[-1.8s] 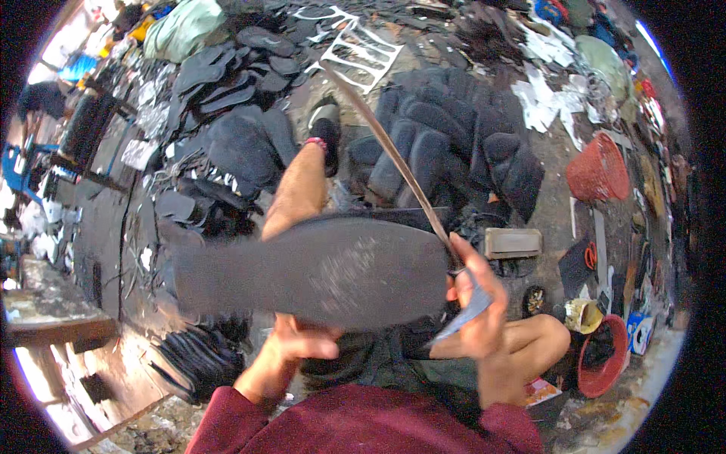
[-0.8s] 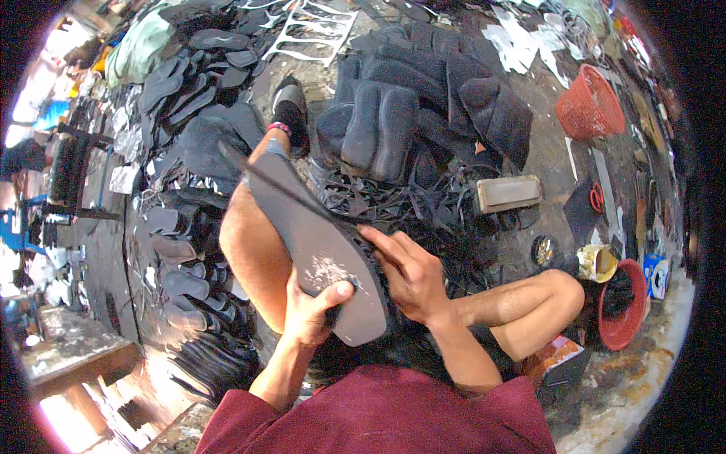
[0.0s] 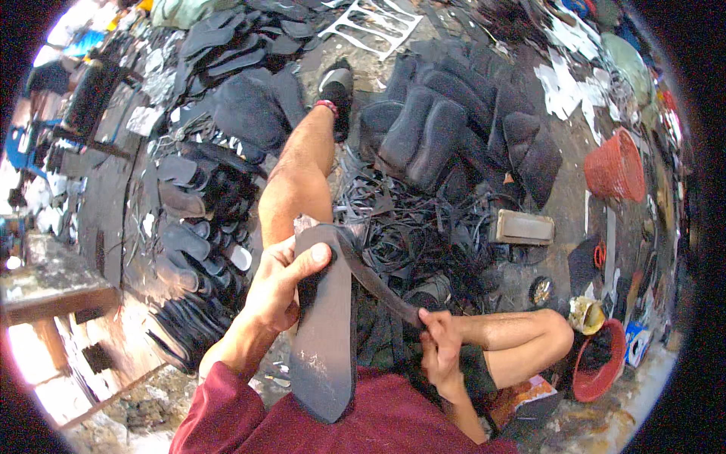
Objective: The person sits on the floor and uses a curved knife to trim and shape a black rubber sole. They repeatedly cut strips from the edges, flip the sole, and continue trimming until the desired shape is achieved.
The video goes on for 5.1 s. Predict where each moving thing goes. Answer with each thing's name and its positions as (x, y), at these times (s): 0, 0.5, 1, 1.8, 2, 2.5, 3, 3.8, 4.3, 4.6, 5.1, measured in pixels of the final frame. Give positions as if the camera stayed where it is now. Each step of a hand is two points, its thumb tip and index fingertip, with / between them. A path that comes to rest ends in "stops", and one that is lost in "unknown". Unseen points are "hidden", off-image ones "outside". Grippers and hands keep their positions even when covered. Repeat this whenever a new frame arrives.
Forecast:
long curved knife: (383, 293) (311, 240) (416, 129) (362, 228) (352, 171) (531, 206) (523, 222) (457, 262) (408, 305) (358, 210) (378, 231)
black rubber sole with white scuff: (324, 323) (318, 310) (314, 175) (346, 220) (347, 223) (420, 277) hidden hidden hidden hidden hidden
black rubber sole: (406, 128) (406, 128) (406, 128) (406, 128) (406, 128) (406, 128) (406, 128) (330, 141) (332, 219) (338, 219) (341, 215)
black rubber sole: (437, 144) (437, 144) (437, 144) (437, 144) (437, 144) (437, 144) (437, 144) (400, 125) (402, 201) (407, 200) (414, 205)
left hand: (322, 247)/(332, 244) (353, 270)/(355, 258) (360, 268)/(354, 190) (357, 269)/(357, 258) (360, 277)/(364, 249) (348, 312)/(383, 260) (412, 102)/(377, 61) (342, 147)/(323, 133) (336, 227)/(329, 209) (342, 228)/(337, 213) (349, 235)/(336, 214)
right hand: (420, 328)/(418, 307) (407, 243)/(378, 205) (474, 277)/(470, 237) (403, 289)/(404, 260) (384, 242)/(389, 212) (505, 264)/(506, 252) (504, 266)/(496, 258) (462, 309)/(459, 286) (429, 339)/(425, 321) (379, 279)/(381, 260) (379, 237)/(381, 212)

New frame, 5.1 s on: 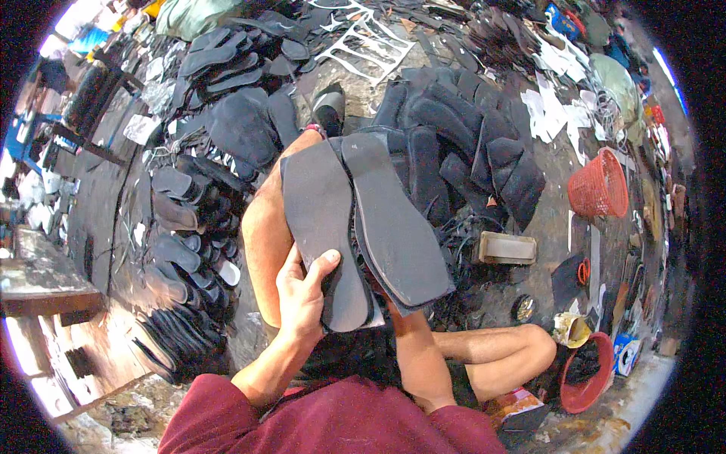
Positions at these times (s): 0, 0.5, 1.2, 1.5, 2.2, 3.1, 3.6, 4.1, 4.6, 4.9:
long curved knife: (361, 250) (281, 194) (307, 289) (277, 277) (418, 241) (315, 214) (316, 253) (340, 296) (291, 290) (388, 171)
black rubber sole: (327, 233) (319, 310) (305, 321) (311, 327) (358, 223) (322, 259) (298, 317) (303, 328) (326, 348) (323, 209)
black rubber sole: (394, 225) (421, 299) (433, 298) (418, 283) hidden (363, 245) stops
left hand: (333, 251)/(322, 232) (306, 284)/(311, 243) (315, 300)/(317, 283) (331, 311)/(333, 292) (357, 228)/(343, 200) (335, 280)/(323, 252) (283, 253)/(306, 252) (309, 288)/(317, 273) (358, 328)/(358, 303) (349, 326)/(345, 253)
right hand: (362, 256)/(364, 232) (381, 294)/(390, 266) (423, 313)/(409, 287) (366, 278)/(342, 257) (428, 334)/(437, 302) (374, 278)/(371, 248) (367, 318)/(365, 291) (398, 327)/(389, 303) (372, 285)/(353, 272) (446, 290)/(441, 256)

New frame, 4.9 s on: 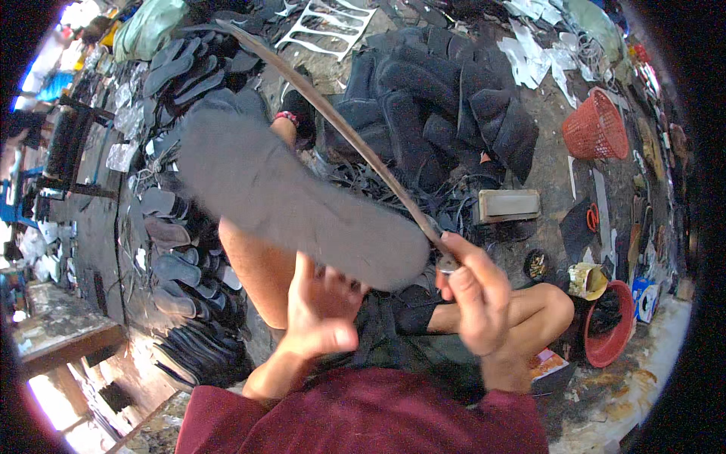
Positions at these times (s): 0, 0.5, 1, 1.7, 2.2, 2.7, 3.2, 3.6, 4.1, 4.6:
long curved knife: (363, 148) (398, 287) (506, 167) (440, 186) (514, 262) (528, 253) (399, 301) (365, 253) (305, 256) (347, 285)
black rubber sole: (295, 204) (319, 223) (174, 252) (168, 359) hidden hidden hidden hidden hidden hidden
black rubber sole: (355, 229) (355, 229) (355, 229) (355, 229) (368, 243) (403, 226) (320, 263) (327, 255) (320, 315) (319, 339)
left hand: (340, 328)/(328, 247) (350, 259)/(342, 235) (221, 321)/(189, 268) (175, 358)/(163, 365) (369, 274)/(280, 175) (416, 239)/(406, 222) (314, 262)/(315, 243) (322, 258)/(318, 238) (279, 253)/(295, 245) (305, 281)/(311, 266)
right hand: (448, 273)/(437, 234) (444, 333)/(442, 313) (486, 225)/(483, 213) (414, 246)/(428, 236) (418, 308)/(437, 301) (447, 306)/(456, 289) (462, 346)/(457, 331) (410, 297)/(404, 277) (373, 308)/(368, 281) (400, 313)/(393, 291)

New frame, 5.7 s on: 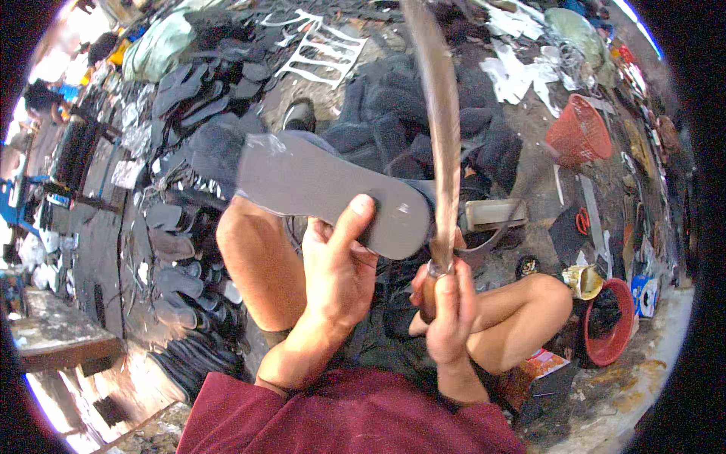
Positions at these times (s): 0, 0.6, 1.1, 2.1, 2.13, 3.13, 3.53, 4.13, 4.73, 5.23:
long curved knife: (446, 159) (355, 274) (368, 293) (359, 325) (352, 325) (402, 285) (355, 252) (438, 192) (464, 120) (397, 164)
black rubber sole: (335, 193) (308, 247) (304, 254) (334, 367) (336, 368) (307, 212) (290, 230) (359, 303) (157, 261) (156, 386)
left hand: (356, 200)/(354, 186) (348, 279)/(352, 264) (308, 269)/(331, 274) (325, 329)/(326, 314) (333, 333)/(334, 318) (340, 245)/(334, 222) (349, 291)/(322, 247) (363, 280)/(351, 266) (189, 309)/(159, 293) (165, 381)/(152, 385)
right hand: (440, 276)/(430, 247) (418, 322)/(414, 299) (413, 333)/(408, 313) (438, 342)/(426, 320) (436, 341)/(423, 318) (443, 336)/(446, 312) (420, 305)/(416, 276) (401, 271)/(420, 234) (414, 157)/(436, 149) (399, 177)/(416, 163)

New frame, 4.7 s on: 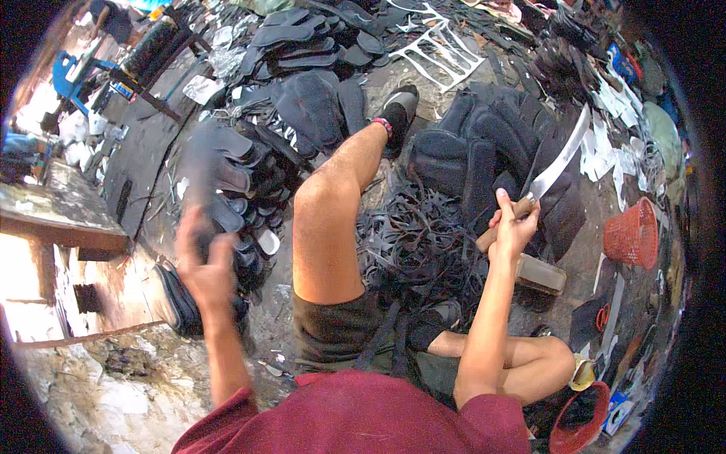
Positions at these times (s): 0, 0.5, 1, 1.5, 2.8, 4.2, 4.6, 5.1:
long curved knife: (550, 174) (469, 185) (572, 172) (420, 318) (370, 263) (413, 271) (414, 149) (370, 282)
black rubber sole: (202, 187) (145, 305) hidden hidden hidden hidden hidden hidden
black rubber sole: (480, 176) (473, 160) (460, 202) (367, 252) (365, 320) (396, 224) (389, 228) (335, 305)
left hand: (222, 248)/(196, 221) (157, 304)/(142, 304) (452, 222)/(442, 189) (366, 252)/(364, 229) (389, 286)/(389, 277) (417, 282)/(407, 262) (415, 302)/(401, 265) (334, 244)/(345, 242)
right hand: (496, 188)/(515, 188) (465, 198)/(486, 192) (508, 251)/(521, 229) (452, 362)/(451, 345) (448, 301)/(439, 271) (448, 338)/(455, 311) (428, 232)/(440, 201) (412, 331)/(416, 304)

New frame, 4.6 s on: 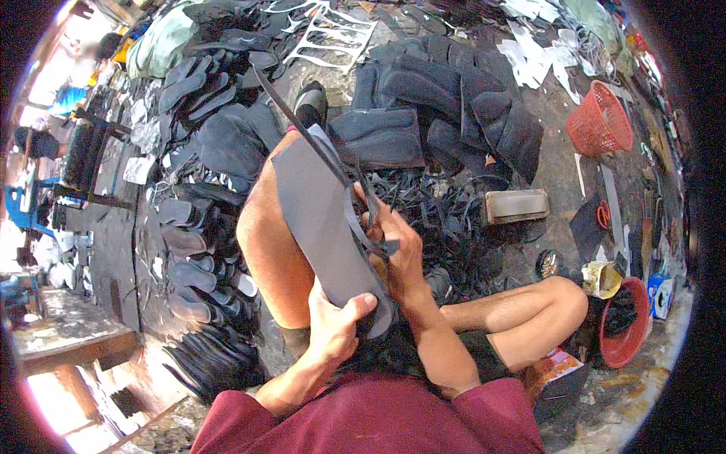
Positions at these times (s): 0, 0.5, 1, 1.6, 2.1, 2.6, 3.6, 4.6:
long curved knife: (318, 148) (332, 291) (317, 265) (334, 177) (429, 294) (348, 222) (522, 171) (507, 184)
black rubber sole: (329, 233) (302, 324) (326, 328) (302, 287) (332, 231) (331, 221) (429, 220) hidden
black rubber sole sheet: (378, 137) (378, 137) (378, 137) (378, 137) (378, 137) (378, 137) (378, 137) (368, 83)
left hand: (376, 297)/(355, 263) (272, 273)/(288, 264) (319, 289)/(323, 275) (295, 321)/(310, 255) (327, 225)/(339, 221) (348, 257)/(338, 231) (383, 289)/(390, 264) (356, 124)/(348, 106)
right hand: (367, 221)/(365, 186) (392, 323)/(384, 296) (426, 287)/(397, 264) (441, 286)/(429, 239) (470, 338)/(465, 319) (441, 275)/(419, 244) (487, 217)/(501, 195) (474, 229)/(480, 217)

